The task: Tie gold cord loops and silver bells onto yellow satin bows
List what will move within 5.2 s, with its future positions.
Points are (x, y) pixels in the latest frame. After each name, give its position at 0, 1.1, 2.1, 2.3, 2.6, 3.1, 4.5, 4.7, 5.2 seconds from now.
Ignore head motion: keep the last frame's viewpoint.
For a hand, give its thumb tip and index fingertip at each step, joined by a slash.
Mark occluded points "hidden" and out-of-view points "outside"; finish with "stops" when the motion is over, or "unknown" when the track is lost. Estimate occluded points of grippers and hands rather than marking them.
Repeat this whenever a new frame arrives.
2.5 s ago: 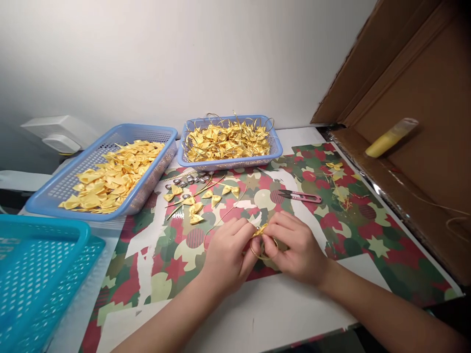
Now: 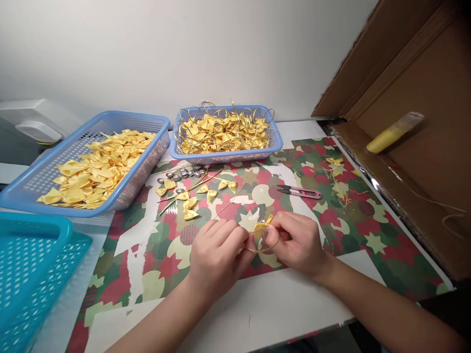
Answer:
yellow satin bow with gold cord loop: (262, 230) (260, 233) (259, 242) (260, 242) (262, 244) (260, 243) (255, 232) (256, 232) (252, 227)
pink thread snips: (300, 192) (300, 192) (300, 192) (300, 192) (300, 192) (299, 192) (275, 226) (275, 226) (289, 216)
left hand: (249, 235)/(245, 254) (251, 238)/(260, 241) (259, 239)/(254, 247) (259, 241)/(257, 249) (260, 244)/(258, 251) (259, 237)/(252, 238) (261, 242)/(264, 239) (259, 241)/(264, 239) (247, 227)/(240, 221)
right hand: (269, 227)/(279, 245) (269, 234)/(266, 240) (268, 238)/(269, 251) (270, 240)/(275, 251) (273, 243)/(285, 251) (288, 198)/(291, 195) (273, 225)/(279, 232) (272, 226)/(278, 233) (287, 218)/(286, 217)

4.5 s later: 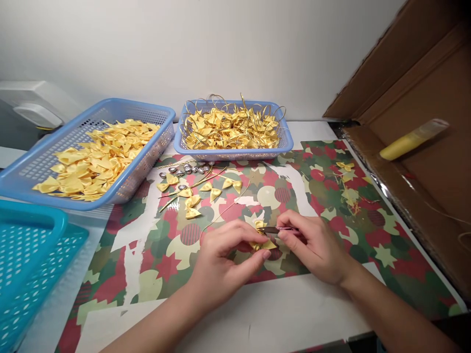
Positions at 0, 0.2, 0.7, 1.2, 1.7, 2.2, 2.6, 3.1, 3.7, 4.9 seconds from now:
yellow satin bow with gold cord loop: (261, 238) (262, 238) (258, 232) (258, 229) (257, 232) (257, 236) (257, 237) (256, 234) (263, 236) (264, 238)
pink thread snips: (281, 231) (281, 231) (297, 222) (283, 234) (281, 235) (281, 236) (281, 236) (281, 230) (291, 200) (297, 208)
needle with yellow thread: (227, 208) (227, 208) (227, 208) (227, 208) (227, 208) (227, 208) (227, 208) (227, 208) hidden (248, 230)
left hand: (267, 249)/(271, 246) (265, 248)/(271, 247) (253, 231)/(245, 224) (257, 236)/(245, 237) (257, 234)/(243, 234) (257, 236)/(244, 236) (258, 239)/(246, 238) (256, 237)/(245, 237) (255, 240)/(244, 240) (255, 234)/(248, 232)
right hand: (280, 231)/(285, 239) (279, 232)/(285, 239) (296, 224)/(294, 223) (280, 238)/(286, 233) (279, 239)/(285, 235) (280, 241)/(281, 236) (280, 241)/(283, 238) (284, 234)/(288, 229) (284, 209)/(286, 202) (266, 227)/(275, 241)

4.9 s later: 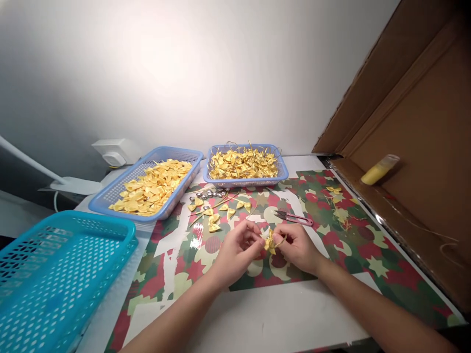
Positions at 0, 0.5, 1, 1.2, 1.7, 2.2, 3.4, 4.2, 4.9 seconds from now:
needle with yellow thread: (259, 238) (231, 218) (234, 223) (234, 224) (239, 222) (252, 219) (255, 225) (252, 228) (250, 230)
left hand: (264, 238)/(259, 238) (228, 220)/(228, 221) (229, 223)/(230, 224) (227, 221)/(229, 223) (233, 224)/(235, 227) (251, 218)/(249, 235) (258, 228)/(258, 235) (247, 221)/(243, 236) (248, 227)/(244, 238)
right hand: (272, 234)/(280, 247) (260, 163)/(268, 170) (257, 242)/(258, 244) (250, 250)/(253, 250) (256, 205)/(257, 205) (259, 214)/(259, 216) (254, 221)/(254, 223) (253, 222)/(257, 227) (252, 223)/(253, 226)

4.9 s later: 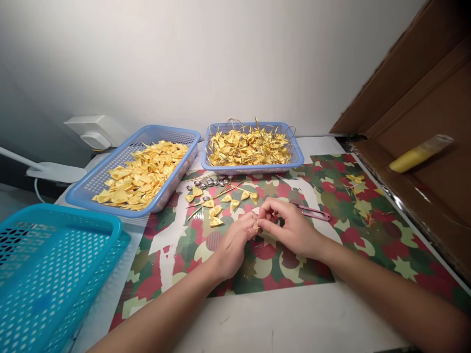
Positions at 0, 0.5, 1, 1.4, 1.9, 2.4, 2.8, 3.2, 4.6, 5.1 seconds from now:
needle with yellow thread: (257, 227) (256, 229) (259, 236) (251, 235) (253, 234) (254, 235) (272, 233) (260, 232) stops
left hand: (255, 225)/(251, 239) (254, 222)/(249, 238) (246, 212)/(246, 217) (249, 214)/(249, 217) (243, 210)/(238, 211) (247, 213)/(244, 215) (271, 242)/(262, 251) (259, 224)/(250, 240) (252, 230)/(244, 241) (252, 225)/(243, 238)
right hand: (259, 220)/(262, 224) (258, 226)/(260, 230) (278, 240)/(278, 240) (256, 238)/(258, 237) (262, 236)/(268, 242) (268, 232)/(271, 241) (275, 227)/(277, 231) (271, 236)/(269, 228) (270, 229)/(269, 238) (273, 234)/(273, 243)

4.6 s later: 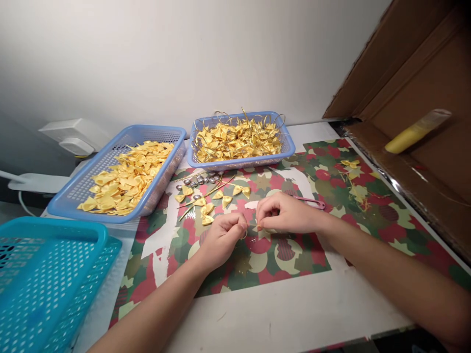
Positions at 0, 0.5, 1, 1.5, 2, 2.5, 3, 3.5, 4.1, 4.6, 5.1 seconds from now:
needle with yellow thread: (251, 227) (251, 228) (244, 227) (244, 223) (247, 221) (247, 221) (248, 221) (256, 217) (270, 210) (275, 218) (274, 216)
left hand: (244, 226)/(236, 238) (243, 221)/(235, 235) (241, 220)/(233, 234) (241, 218)/(233, 233) (237, 217)/(230, 228) (237, 218)/(230, 228) (236, 219)/(228, 229) (240, 221)/(231, 232) (265, 225)/(273, 218) (272, 218)/(257, 242) (273, 214)/(267, 235)
right hand: (262, 224)/(262, 233) (266, 228)/(266, 237) (259, 223)/(252, 217) (250, 225)/(254, 228) (256, 224)/(262, 232) (258, 223)/(263, 231) (260, 225)/(264, 232) (276, 214)/(278, 220) (289, 215)/(291, 228) (299, 195)/(294, 196) (301, 204)/(306, 207)

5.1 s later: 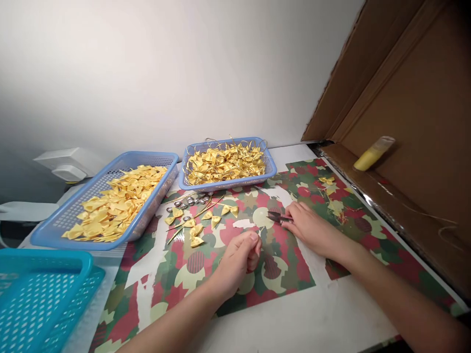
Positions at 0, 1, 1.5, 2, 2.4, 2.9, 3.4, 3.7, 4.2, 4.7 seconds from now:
pink thread snips: (284, 219) (288, 234) (280, 242) (284, 222) (292, 230) stops
needle with yellow thread: (259, 234) (263, 236) (262, 239) (230, 217) (236, 244) (242, 274) (242, 266) (255, 246) (265, 255) (263, 261)
yellow satin bow: (230, 210) (230, 210) (230, 210) (230, 210) (230, 210) (230, 210) (230, 210) (230, 210) (232, 210) (244, 229)
left hand: (257, 233)/(254, 254) (262, 236)/(256, 258) (262, 236)/(257, 258) (221, 210)/(221, 236) (175, 288)/(193, 331) outside outside outside (226, 212)/(229, 211) (249, 229)/(236, 228)
right hand: (285, 221)/(291, 223) (290, 226)/(286, 237) (282, 236)/(282, 247) (283, 222)/(284, 221) (229, 247)/(207, 273) (245, 219)/(245, 225) (248, 215)/(241, 211) (242, 212)/(239, 209) (268, 202)/(266, 206) (266, 214)/(262, 217)

